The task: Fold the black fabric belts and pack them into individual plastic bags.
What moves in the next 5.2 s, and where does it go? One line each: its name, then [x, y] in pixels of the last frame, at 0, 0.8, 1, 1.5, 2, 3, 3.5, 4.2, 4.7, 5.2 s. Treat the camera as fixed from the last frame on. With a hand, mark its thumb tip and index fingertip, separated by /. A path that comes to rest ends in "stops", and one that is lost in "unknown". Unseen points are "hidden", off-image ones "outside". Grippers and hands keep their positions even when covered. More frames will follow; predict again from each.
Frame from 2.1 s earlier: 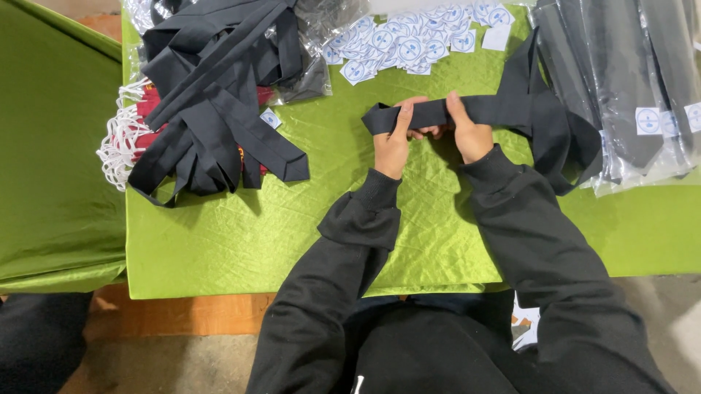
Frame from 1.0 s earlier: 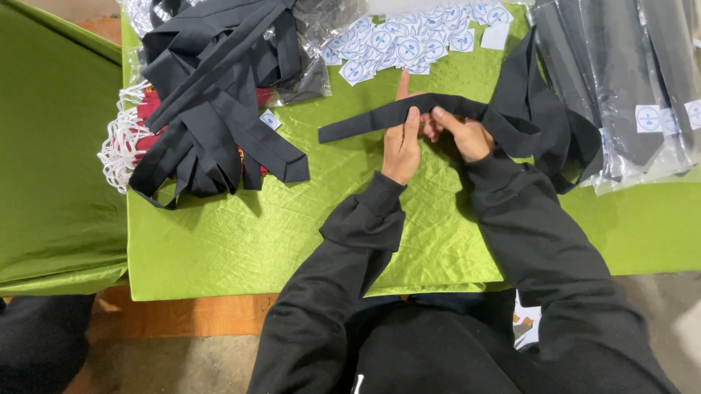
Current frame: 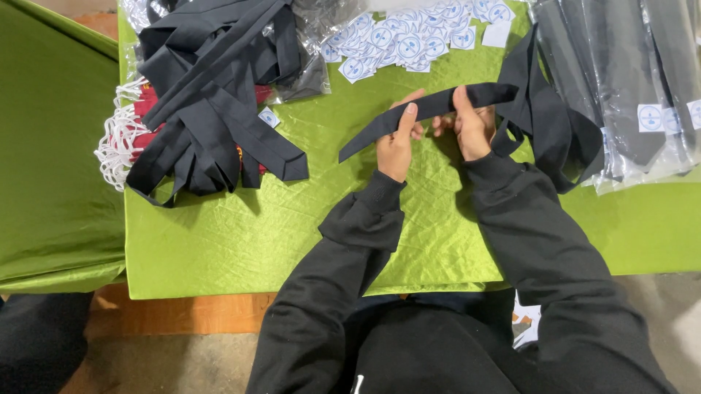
black fabric belt (necktie-shaped): [513, 96] [528, 97] [528, 96] [533, 95] [533, 94] [532, 94] [532, 95] [528, 93] [524, 100] [514, 100]
left hand: [412, 109]/[418, 93] [419, 107]/[415, 95] [422, 109]/[415, 96] [393, 101]/[418, 105] [385, 102]/[416, 104] [391, 109]/[374, 85] [375, 105]/[385, 91] [390, 106]/[368, 83] [385, 108]/[380, 82] [340, 104]/[328, 84]
right hand: [453, 89]/[440, 107] [467, 85]/[447, 101] [440, 95]/[433, 113] [468, 79]/[440, 104] [462, 84]/[437, 108] [464, 86]/[435, 107] [464, 86]/[435, 107] [442, 99]/[444, 107] [474, 86]/[443, 103] [489, 80]/[460, 84]

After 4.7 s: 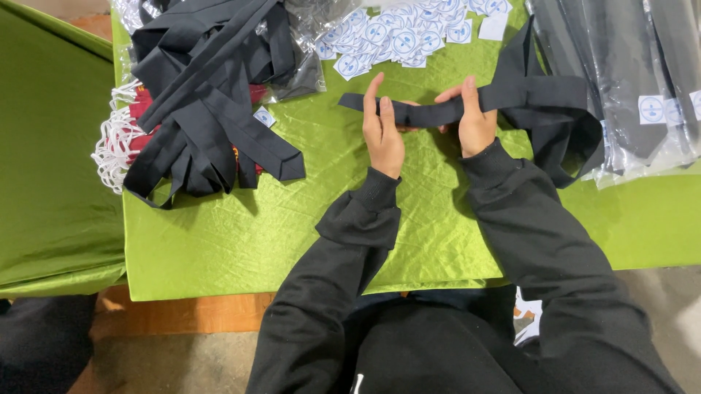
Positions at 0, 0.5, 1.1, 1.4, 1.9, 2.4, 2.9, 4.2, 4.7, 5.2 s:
black fabric belt (necktie-shaped): [524, 93] [513, 93] [490, 81] [491, 62] [439, 68] [396, 77] [376, 103] [288, 92] [374, 110] [342, 118]
left hand: [382, 103]/[377, 77] [336, 101]/[323, 80] [407, 101]/[399, 77] [405, 99]/[410, 112] [425, 105]/[412, 72] [316, 96]/[300, 75] [400, 101]/[402, 98] [81, 113]/[76, 101] [152, 93]/[130, 88] [457, 144]/[445, 160]
right hand: [472, 79]/[442, 97] [487, 73]/[457, 78] [458, 85]/[442, 50] [479, 65]/[454, 38] [428, 77]/[419, 66] [524, 51]/[508, 26] [408, 109]/[398, 77] [513, 71]/[527, 81] [583, 77]/[586, 51] [433, 86]/[428, 75]

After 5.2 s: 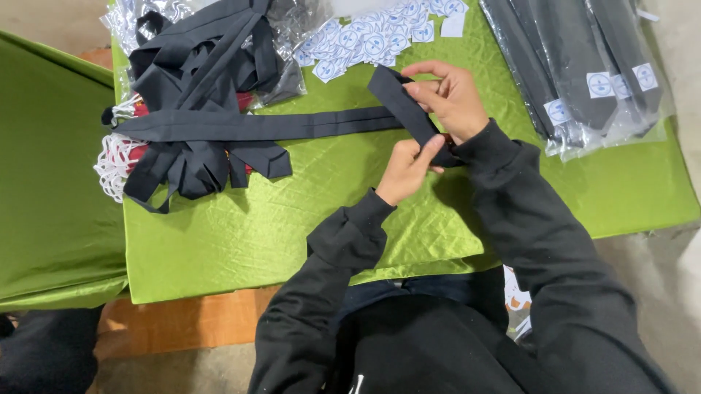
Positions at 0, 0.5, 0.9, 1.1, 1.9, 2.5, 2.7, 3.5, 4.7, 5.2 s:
left hand: [437, 139]/[428, 155] [353, 104]/[363, 85] [395, 116]/[398, 102] [397, 117]/[396, 107] [393, 113]/[387, 113] [397, 116]/[389, 116] [404, 122]/[392, 105] [393, 119]/[391, 106] [390, 121]/[383, 97] [393, 125]/[386, 98]
right hand: [410, 87]/[404, 78] [418, 119]/[418, 129] [423, 110]/[426, 127] [425, 111]/[425, 121] [412, 121]/[414, 121] [417, 111]/[419, 126] [433, 95]/[420, 122] [404, 127]/[407, 113] [410, 116]/[411, 102] [416, 112]/[418, 115]

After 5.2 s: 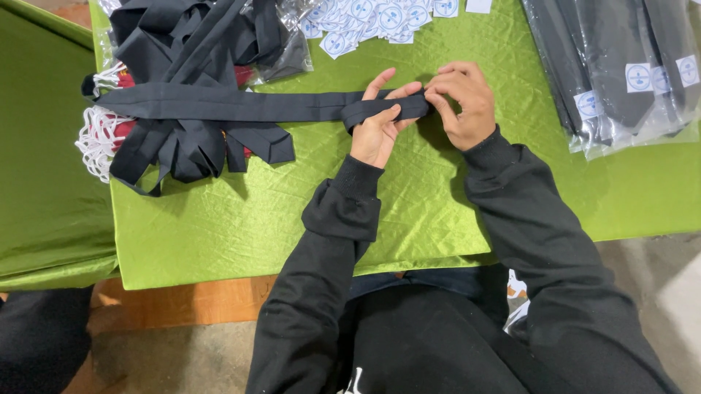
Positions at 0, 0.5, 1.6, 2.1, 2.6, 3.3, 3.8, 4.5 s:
black fabric belt (necktie-shaped): [320, 106] [325, 106] [324, 106] [321, 106] [326, 105] [336, 107] [345, 109] [348, 106]
left hand: [401, 104]/[394, 72] [397, 103]/[393, 74] [396, 101]/[398, 77] [371, 95]/[367, 71] [385, 95]/[401, 81] [390, 97]/[401, 84] [373, 100]/[378, 82] [384, 103]/[394, 72]
right hand: [428, 90]/[429, 93] [434, 93]/[435, 73] [470, 60]/[462, 72] [443, 93]/[457, 106] [444, 79]/[437, 96] [425, 101]/[422, 99] [454, 74]/[438, 119] [406, 146]/[409, 78]

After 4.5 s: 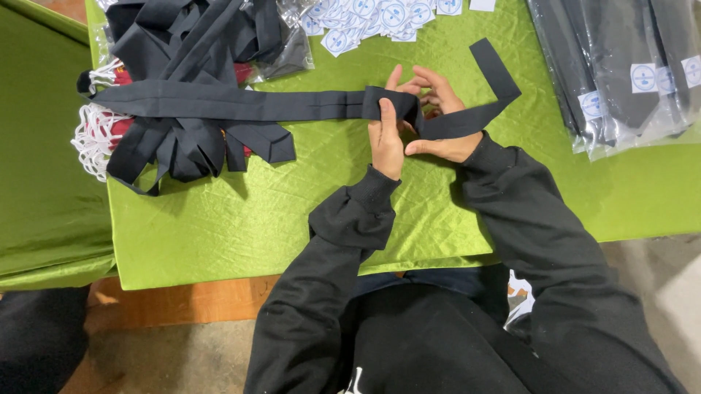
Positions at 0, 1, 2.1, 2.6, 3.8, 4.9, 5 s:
black fabric belt (necktie-shaped): [350, 104] [356, 104] [367, 113] [366, 113] [382, 112] [382, 102] [381, 102]
left hand: [386, 101]/[397, 70] [417, 108]/[371, 71] [405, 100]/[397, 95] [399, 98]/[407, 91] [412, 101]/[416, 91] [398, 99]/[380, 75] [397, 97]/[367, 69]
right hand: [409, 144]/[412, 76] [425, 103]/[426, 114] [426, 98]/[427, 99] [446, 80]/[437, 107] [427, 93]/[424, 106] [430, 104]/[423, 72] [422, 106]/[422, 67]

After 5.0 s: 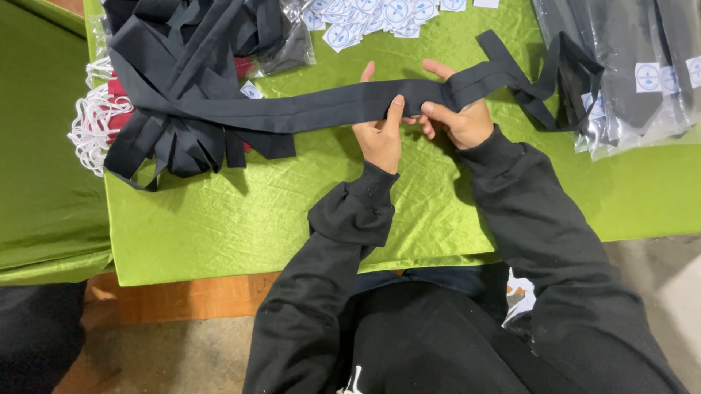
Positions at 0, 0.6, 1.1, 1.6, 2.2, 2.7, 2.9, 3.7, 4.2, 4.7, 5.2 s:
black fabric belt (necktie-shaped): [383, 100] [399, 95] [427, 102] [448, 90] [455, 88] [474, 96] [490, 80] [502, 87] [512, 78] [512, 80] [510, 86]
left hand: [400, 95]/[370, 66] [391, 95]/[392, 79] [414, 103]/[399, 69] [394, 95]/[400, 79] [404, 99]/[404, 81] [413, 105]/[404, 78] [405, 103]/[392, 73] [441, 114]/[431, 76] [410, 100]/[425, 93] [416, 103]/[428, 110] [389, 93]/[421, 106]
right hand: [424, 104]/[425, 65] [459, 68]/[452, 97] [438, 88]/[436, 111] [468, 67]/[449, 80] [472, 63]/[448, 80] [429, 94]/[426, 89] [465, 69]/[450, 80] [441, 91]/[445, 88] [478, 72]/[465, 64] [458, 76]/[454, 66] [452, 77]/[437, 103]

